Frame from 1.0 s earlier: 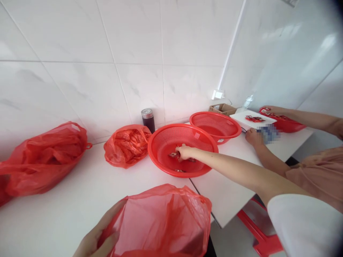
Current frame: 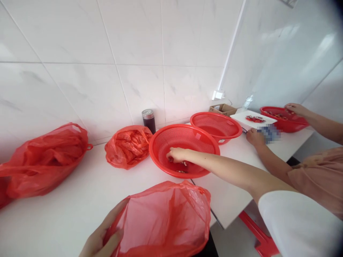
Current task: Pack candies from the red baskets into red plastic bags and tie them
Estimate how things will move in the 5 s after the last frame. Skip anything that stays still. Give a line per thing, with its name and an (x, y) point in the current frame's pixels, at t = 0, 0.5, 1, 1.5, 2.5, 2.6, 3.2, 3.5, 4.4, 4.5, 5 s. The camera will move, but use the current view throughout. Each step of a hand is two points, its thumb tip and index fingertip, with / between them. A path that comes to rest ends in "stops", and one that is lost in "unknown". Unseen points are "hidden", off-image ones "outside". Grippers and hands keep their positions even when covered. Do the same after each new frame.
red plastic bag: (162, 220) (165, 226) (157, 217) (159, 218) (132, 235) (134, 230) (120, 248) (103, 242) (85, 244) (100, 224) (99, 256)
handful of wrapped candies: (172, 158) (152, 205) (156, 218) (156, 218) (146, 221) (146, 220) (135, 253) hidden hidden hidden hidden
dark red wrapped candy: (182, 171) (182, 171) (175, 172) (164, 174) hidden hidden hidden hidden hidden hidden hidden
left hand: (124, 226)/(125, 200) (132, 213)/(128, 190) (127, 223)/(122, 198) (113, 237)/(117, 236) unknown
right hand: (174, 165)/(168, 162) (152, 203)/(142, 205) (180, 163)/(170, 157) (159, 186)/(155, 181) (183, 207)/(177, 196) (187, 194)/(184, 189) (153, 148)/(149, 144) (126, 160)/(117, 158) (106, 178)/(97, 180) (106, 174)/(97, 178) (117, 186)/(118, 191)

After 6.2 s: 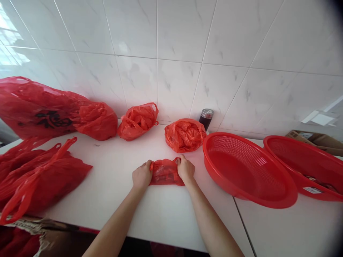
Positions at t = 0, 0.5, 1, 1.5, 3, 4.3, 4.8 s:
red plastic bag: (165, 173) (164, 179) (173, 179) (91, 188) (78, 176) (81, 182) (72, 179)
bunch of filled red bags: (54, 184) (54, 184) (54, 184) (54, 184) (54, 184) (54, 184) (19, 188)
left hand: (152, 164)/(153, 165) (142, 180)/(146, 187) (171, 174)/(173, 168) (108, 164)/(105, 167) (75, 169)/(67, 160) (90, 174)/(80, 162) (63, 169)/(64, 165)
right hand: (180, 159)/(179, 160) (187, 157)/(183, 156) (187, 157)/(183, 150) (182, 158)/(184, 153) (178, 161)/(177, 160) (177, 162)/(176, 161) (177, 162)/(175, 162)

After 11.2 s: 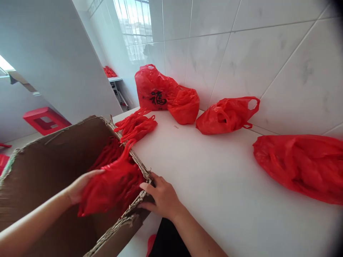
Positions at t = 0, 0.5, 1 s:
bunch of filled red bags: (107, 186) (116, 195) (126, 206)

